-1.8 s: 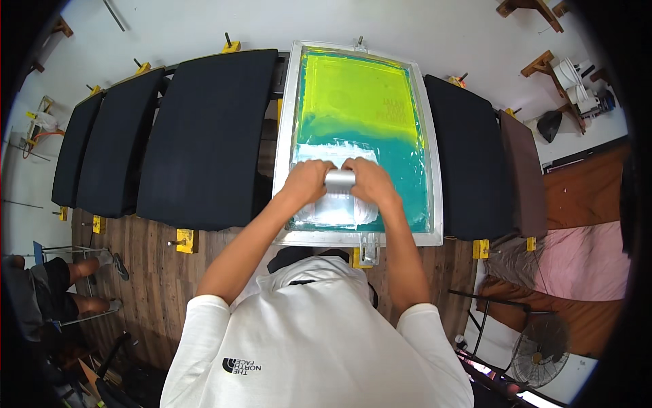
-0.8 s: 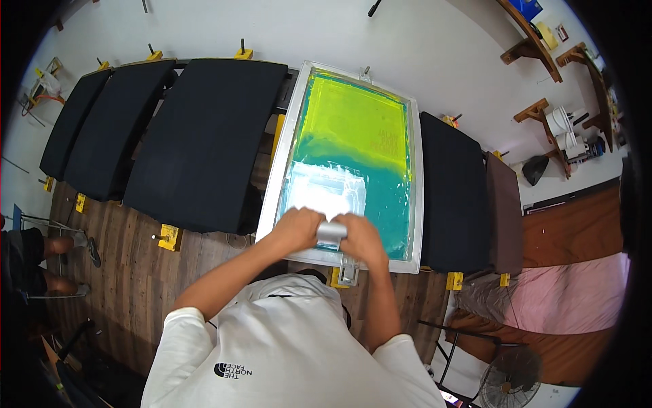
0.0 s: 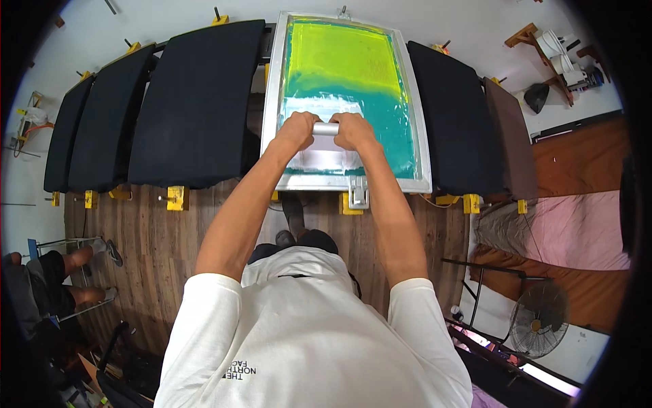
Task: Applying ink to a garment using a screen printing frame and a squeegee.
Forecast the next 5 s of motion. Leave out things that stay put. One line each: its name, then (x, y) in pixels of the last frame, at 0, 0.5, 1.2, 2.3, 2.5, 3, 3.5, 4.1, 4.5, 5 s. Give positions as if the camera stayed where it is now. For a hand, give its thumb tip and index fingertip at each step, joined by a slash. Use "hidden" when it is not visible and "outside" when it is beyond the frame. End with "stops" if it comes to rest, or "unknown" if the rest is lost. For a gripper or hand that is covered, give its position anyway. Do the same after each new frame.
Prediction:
aluminum-handled squeegee: (325, 130) (324, 151) (327, 163) (324, 167) (324, 167) (327, 170) stops
left hand: (305, 134)/(319, 126) (305, 156)/(319, 147) (304, 167)/(318, 154) (321, 183)/(317, 159) (321, 182)/(315, 160) (317, 183)/(318, 159) stops
right hand: (342, 137)/(331, 127) (342, 161)/(332, 147) (372, 196)/(370, 205) (359, 201)/(347, 212) (360, 202)/(348, 215) (361, 200)/(353, 214) stops

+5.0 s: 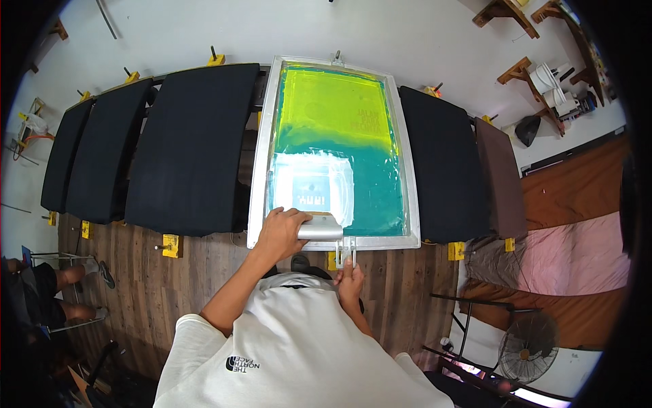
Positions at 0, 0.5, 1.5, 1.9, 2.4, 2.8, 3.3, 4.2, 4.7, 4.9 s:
aluminum-handled squeegee: (318, 227) (318, 228) (313, 222) (309, 224) (314, 190) (317, 223) (299, 193) (326, 194) (312, 190) (310, 213)
left hand: (303, 239)/(307, 219) (303, 239)/(308, 218) (302, 233)/(304, 216) (297, 230)/(308, 215) (306, 193)/(312, 182) (302, 231)/(313, 217) (287, 202)/(292, 186) (310, 195)/(323, 187) (297, 195)/(311, 187) (292, 230)/(310, 206)
right hand: (349, 258)/(341, 268) (349, 258)/(341, 268) (349, 252)/(353, 252) (327, 231)/(324, 218) (331, 194)/(325, 184) (331, 228)/(324, 217) (316, 193)/(306, 184) (340, 199)/(335, 190) (330, 199)/(323, 190) (328, 223)/(320, 208)

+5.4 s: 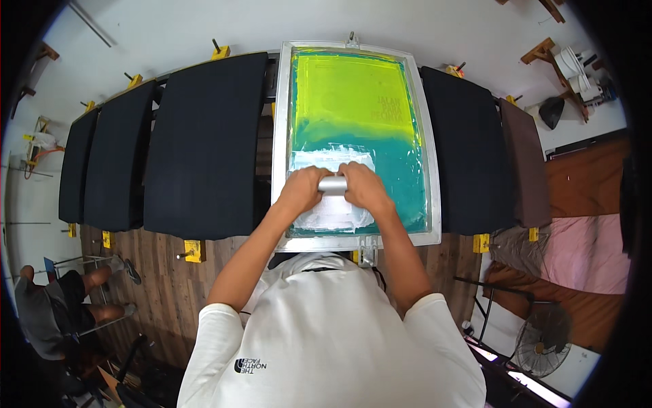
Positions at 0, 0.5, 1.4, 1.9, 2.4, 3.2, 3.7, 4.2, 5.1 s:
aluminum-handled squeegee: (332, 186) (330, 196) (327, 198) (330, 181) (332, 237) (339, 219) (334, 165) (336, 179) (334, 187)
left hand: (318, 189)/(331, 178) (315, 200)/(329, 186) (313, 208)/(326, 191) (318, 186)/(329, 173) (314, 245)/(329, 223) (321, 226)/(335, 211) (317, 172)/(329, 163) (317, 183)/(332, 170) (317, 195)/(330, 184)
right hand: (351, 188)/(342, 177) (346, 199)/(340, 190) (344, 203)/(338, 191) (346, 181)/(342, 175) (350, 238)/(342, 227) (355, 221)/(344, 210) (350, 171)/(342, 161) (352, 185)/(343, 171) (351, 193)/(345, 187)

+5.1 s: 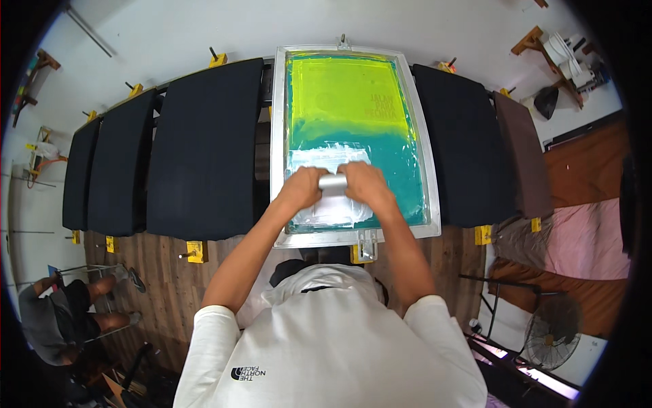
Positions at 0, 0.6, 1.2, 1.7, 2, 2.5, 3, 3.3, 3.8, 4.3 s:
aluminum-handled squeegee: (332, 184) (329, 234) (322, 162) (331, 190) (333, 209) (329, 202) (325, 198) (330, 216) (333, 220) (327, 167)
left hand: (316, 192)/(328, 181) (315, 240)/(330, 219) (311, 170)/(318, 160) (312, 197)/(328, 185) (316, 215)/(328, 203) (312, 206)/(327, 188) (310, 202)/(323, 186) (314, 222)/(327, 208) (313, 228)/(328, 211) (308, 174)/(317, 166)
right hand: (349, 188)/(342, 183) (347, 233)/(339, 225) (341, 169)/(336, 163) (351, 196)/(340, 185) (350, 213)/(343, 204) (347, 200)/(339, 189) (342, 199)/(333, 187) (347, 217)/(339, 211) (349, 222)/(341, 213) (344, 173)/(333, 164)

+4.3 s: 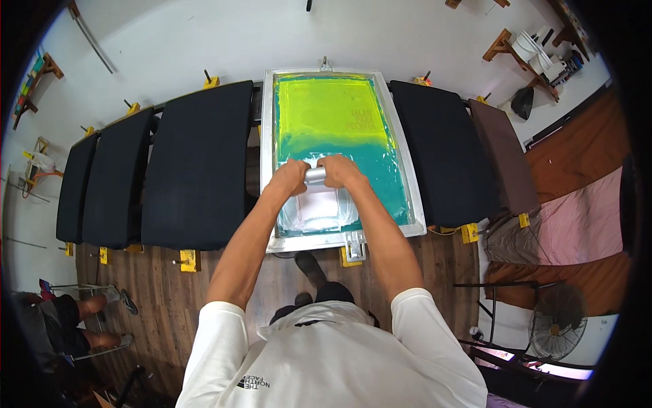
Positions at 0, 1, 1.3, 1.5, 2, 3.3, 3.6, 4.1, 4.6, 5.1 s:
aluminum-handled squeegee: (315, 175) (322, 195) (323, 205) (325, 208) (321, 207) (320, 189) (323, 199) (324, 226) (326, 233) (325, 234)
left hand: (296, 182)/(305, 175) (303, 203)/(311, 195) (305, 211)/(312, 204) (308, 216)/(312, 208) (303, 209)/(315, 195) (304, 197)/(311, 189) (306, 208)/(313, 198) (309, 237)/(316, 220) (308, 251)/(316, 226) (306, 253)/(315, 227)
right hand: (330, 180)/(320, 172) (336, 205)/(327, 193) (339, 214)/(329, 201) (341, 219)/(331, 206) (335, 209)/(327, 194) (338, 199)/(326, 187) (340, 210)/(328, 196) (339, 235)/(331, 219) (359, 254)/(352, 258) (357, 255)/(353, 263)

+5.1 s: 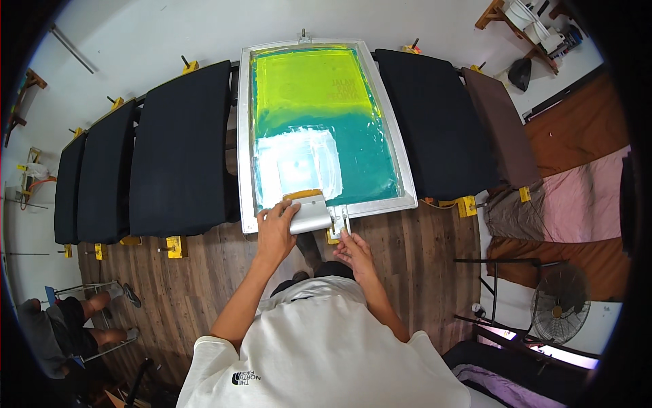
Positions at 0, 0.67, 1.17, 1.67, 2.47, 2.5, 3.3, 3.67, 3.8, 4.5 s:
left hand: (289, 233)/(295, 205) (289, 232)/(296, 203) (287, 233)/(295, 204) (290, 235)/(296, 204) (292, 238)/(297, 204) (292, 238)/(297, 204) (243, 206)/(237, 204) (239, 200)/(247, 213) (239, 199)/(248, 213) (236, 201)/(246, 219)
right hand: (343, 232)/(340, 241) (344, 232)/(342, 241) (344, 231)/(342, 240) (343, 231)/(341, 238) (344, 230)/(342, 237) (344, 230)/(342, 237) (344, 232)/(343, 242) (343, 235)/(343, 247) (344, 235)/(343, 248) (419, 230)/(417, 230)

